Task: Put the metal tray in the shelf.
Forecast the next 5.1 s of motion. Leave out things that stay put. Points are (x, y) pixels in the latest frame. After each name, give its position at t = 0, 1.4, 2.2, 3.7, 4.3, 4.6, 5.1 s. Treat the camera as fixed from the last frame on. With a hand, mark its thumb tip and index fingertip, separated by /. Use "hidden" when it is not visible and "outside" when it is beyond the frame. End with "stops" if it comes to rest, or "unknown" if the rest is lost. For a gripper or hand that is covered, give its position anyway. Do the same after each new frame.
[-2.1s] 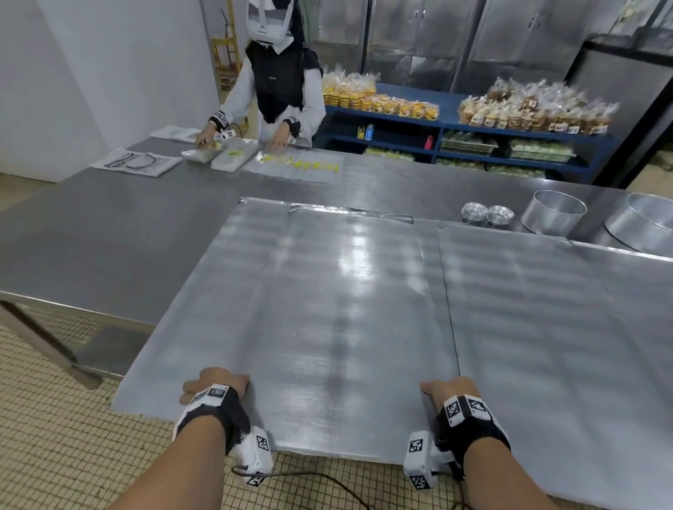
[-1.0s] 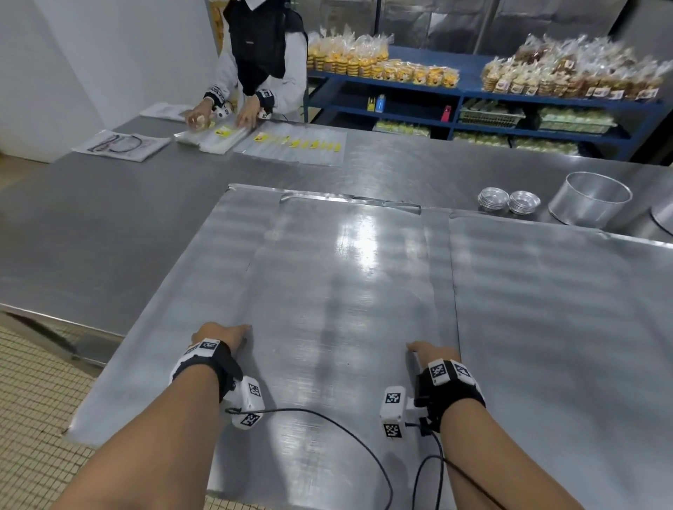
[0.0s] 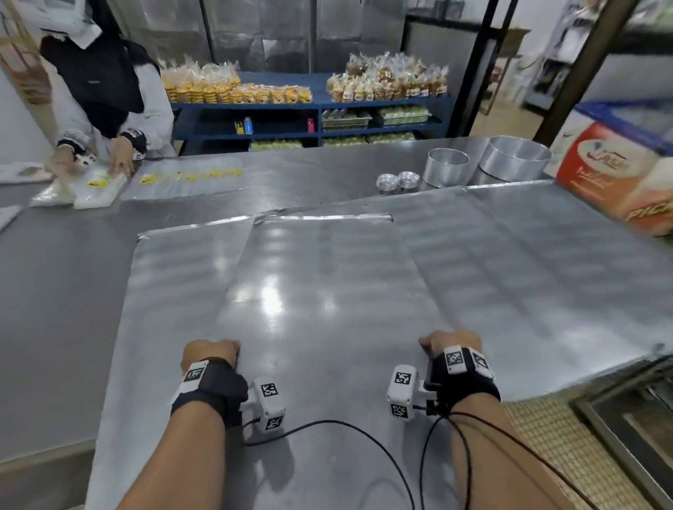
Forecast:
flat metal baking tray: (328, 336) outside outside outside outside outside outside
left hand: (237, 343)/(220, 352) (637, 360)/(600, 347) outside outside outside outside outside
right hand: (427, 335)/(436, 339) outside outside outside outside outside outside

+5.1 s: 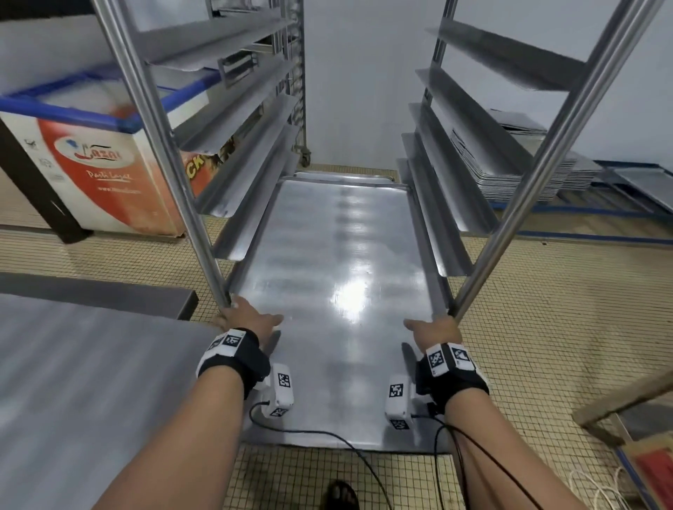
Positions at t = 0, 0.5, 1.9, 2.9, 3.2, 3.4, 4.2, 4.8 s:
flat metal baking tray: (343, 281) (333, 299) (344, 214) (348, 206) (344, 220) (344, 220) hidden hidden
left hand: (281, 317)/(233, 299) (306, 460)/(286, 368) (298, 318)/(309, 279) (302, 317)/(302, 282) (251, 365)/(245, 358) (160, 445)/(157, 429) outside unknown
right hand: (408, 321)/(432, 321) (342, 453)/(373, 387) (380, 321)/(371, 286) (374, 304)/(369, 277) (317, 340)/(316, 321) (233, 395)/(237, 382) outside outside

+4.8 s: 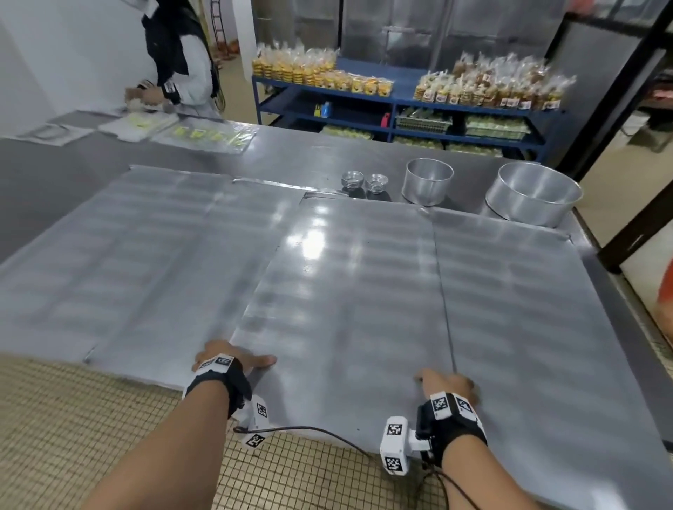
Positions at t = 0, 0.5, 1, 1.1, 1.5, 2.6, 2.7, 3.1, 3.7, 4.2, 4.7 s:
flat metal baking tray: (352, 300) (294, 298) (228, 283) (222, 280) (220, 271) (252, 289) (257, 297) (255, 314) (253, 324) (260, 324) (267, 317)
right hand: (416, 383)/(448, 392) (354, 372)/(381, 379) (282, 353)/(306, 361) (270, 346)/(301, 357) (273, 341)/(292, 348) (312, 360)/(349, 379) (314, 373)/(358, 392) (322, 406)/(348, 410) (314, 396)/(331, 405) (329, 364)/(351, 379) (340, 344)/(367, 369)

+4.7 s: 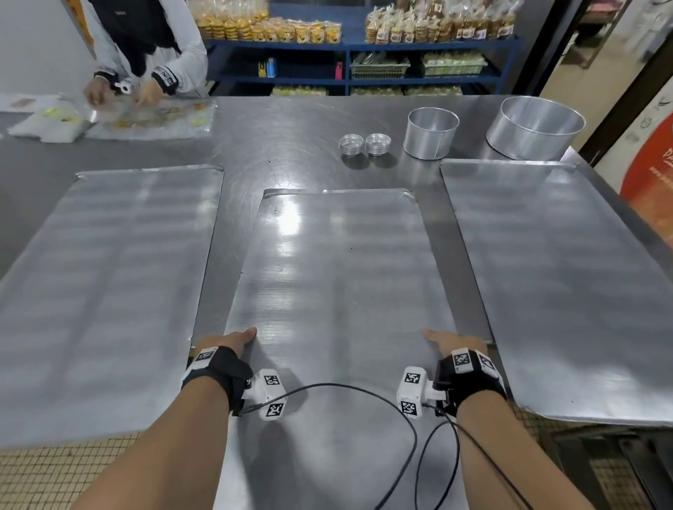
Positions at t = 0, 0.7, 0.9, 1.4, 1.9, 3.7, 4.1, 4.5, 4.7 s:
flat metal baking tray: (341, 321) (351, 292) (364, 308) (470, 437) outside hidden outside outside outside
left hand: (257, 332)/(234, 346) (274, 264)/(253, 277) (296, 256)/(272, 262) (397, 302)/(371, 287) (571, 424)/(537, 399) unknown
right hand: (423, 329)/(451, 346) (469, 330)/(489, 348) (492, 375)/(511, 402) outside outside unknown

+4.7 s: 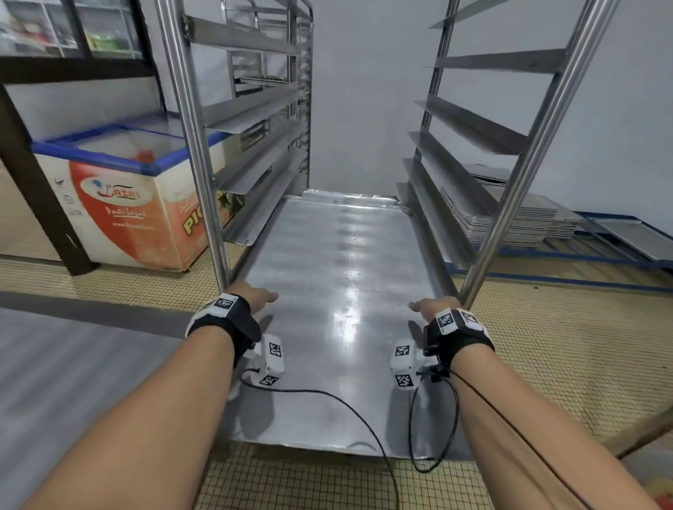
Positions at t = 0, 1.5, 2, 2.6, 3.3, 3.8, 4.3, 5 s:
flat metal baking tray: (345, 297) (345, 278) (341, 244) (353, 213) (361, 214) (336, 226) stops
flat metal baking tray: (68, 384) (68, 384) (68, 384) (68, 384) (68, 384) (68, 384) (40, 425) (98, 408)
left hand: (276, 294)/(246, 296) (292, 383)/(302, 326) (298, 338)/(310, 294) (312, 299)/(320, 263) (310, 288)/(317, 258) (297, 319)/(282, 289) (162, 468)/(117, 457) (192, 509)/outside
right hand: (413, 307)/(430, 308) (386, 390)/(380, 336) (385, 349)/(377, 305) (384, 305)/(378, 272) (383, 292)/(378, 263) (343, 320)/(351, 279) (242, 373)/(234, 354) (189, 413)/(197, 354)

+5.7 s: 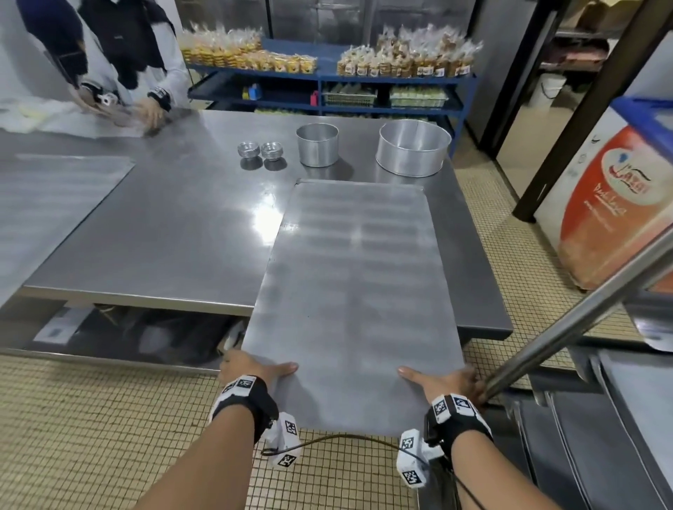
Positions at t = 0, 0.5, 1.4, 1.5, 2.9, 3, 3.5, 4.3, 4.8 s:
flat metal baking tray: (357, 289) (297, 292) (99, 313) (79, 317) outside outside outside outside outside
left hand: (298, 366)/(238, 360) (231, 375)/(173, 376) outside outside outside outside outside outside outside
right hand: (397, 371)/(471, 372) (330, 373)/(400, 373) (134, 377)/(219, 354) (118, 377)/(202, 353) outside/(84, 289) outside/(79, 287) outside/(32, 288) outside/(2, 292) outside/(6, 306)

